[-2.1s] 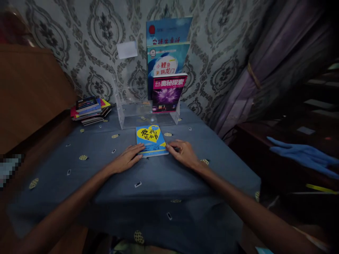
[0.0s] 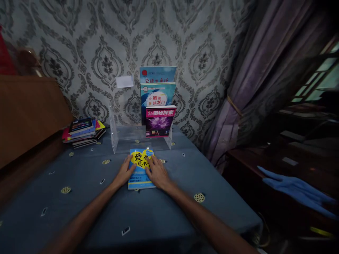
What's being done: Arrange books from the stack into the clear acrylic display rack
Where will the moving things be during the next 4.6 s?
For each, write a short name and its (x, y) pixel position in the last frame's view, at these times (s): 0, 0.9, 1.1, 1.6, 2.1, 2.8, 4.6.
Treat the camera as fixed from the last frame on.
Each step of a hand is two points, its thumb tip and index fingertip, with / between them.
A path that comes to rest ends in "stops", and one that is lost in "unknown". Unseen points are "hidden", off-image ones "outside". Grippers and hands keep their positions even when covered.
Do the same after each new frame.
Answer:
left hand: (135, 164)/(133, 156) (138, 164)/(135, 154) (138, 164)/(135, 155) (150, 198)/(149, 172) (164, 199)/(168, 177) (140, 160)/(139, 153) (137, 159)/(132, 146)
right hand: (146, 168)/(145, 159) (147, 157)/(144, 152) (149, 157)/(146, 153) (148, 158)/(146, 152) (150, 154)/(147, 152) (150, 158)/(147, 152) (152, 162)/(150, 155)

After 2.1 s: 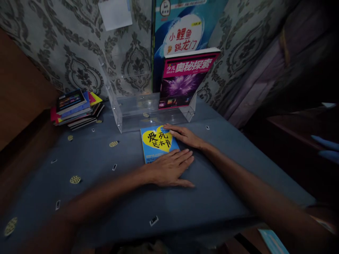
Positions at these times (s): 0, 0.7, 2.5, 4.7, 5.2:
blue book with yellow heart: (160, 147) (163, 149) (162, 149) (179, 153) (179, 148)
left hand: (196, 186)/(194, 158) (154, 140)/(151, 130) (150, 138)/(142, 123) unknown
right hand: (169, 132)/(161, 128) (167, 136)/(161, 129) (170, 141)/(166, 131) (187, 160)/(182, 154) (186, 156)/(181, 151)

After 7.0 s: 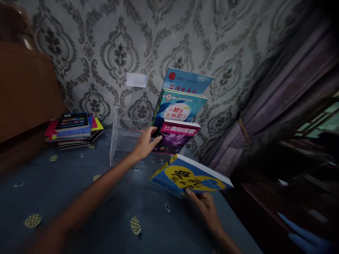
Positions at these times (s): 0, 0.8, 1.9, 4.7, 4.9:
blue book with yellow heart: (188, 179) (190, 172) (167, 130) (173, 136) (173, 136)
magenta magazine: (175, 138) (172, 136) (191, 125) hidden hidden
left hand: (161, 138)/(160, 133) (160, 134)/(156, 137) (159, 134)/(153, 126) (162, 135)/(158, 132) (161, 135)/(158, 132)
right hand: (185, 188)/(180, 191) (189, 179)/(185, 182) (180, 136)/(180, 138) unknown

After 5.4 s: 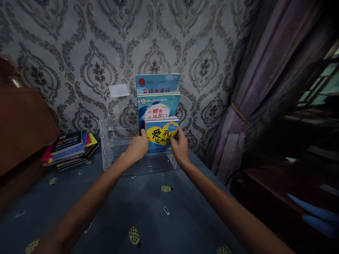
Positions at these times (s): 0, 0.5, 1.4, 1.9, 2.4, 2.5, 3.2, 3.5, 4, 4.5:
left hand: (147, 138)/(145, 136) (147, 139)/(143, 135) (134, 151)/(137, 146) (144, 148)/(143, 148) (141, 150)/(143, 150) (141, 150)/(143, 150) (141, 151)/(144, 150) (141, 151)/(144, 150) (141, 149)/(143, 149) (144, 142)/(142, 130)

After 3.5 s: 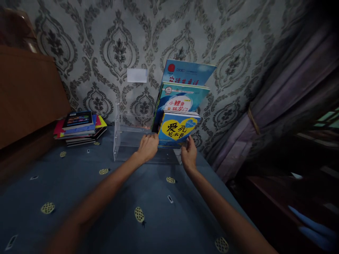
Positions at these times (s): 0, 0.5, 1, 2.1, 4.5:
black book with colorful pictures: (78, 119) (78, 119) (78, 119) (80, 117) (98, 199)
left hand: (153, 141)/(155, 140) (154, 139)/(156, 139) (159, 132)/(159, 120) (88, 123)/(85, 119) (98, 177)/(98, 166)
right hand: (182, 146)/(187, 133) (183, 145)/(188, 132) (186, 138)/(191, 123) (161, 176)/(157, 174) (152, 185)/(149, 185)

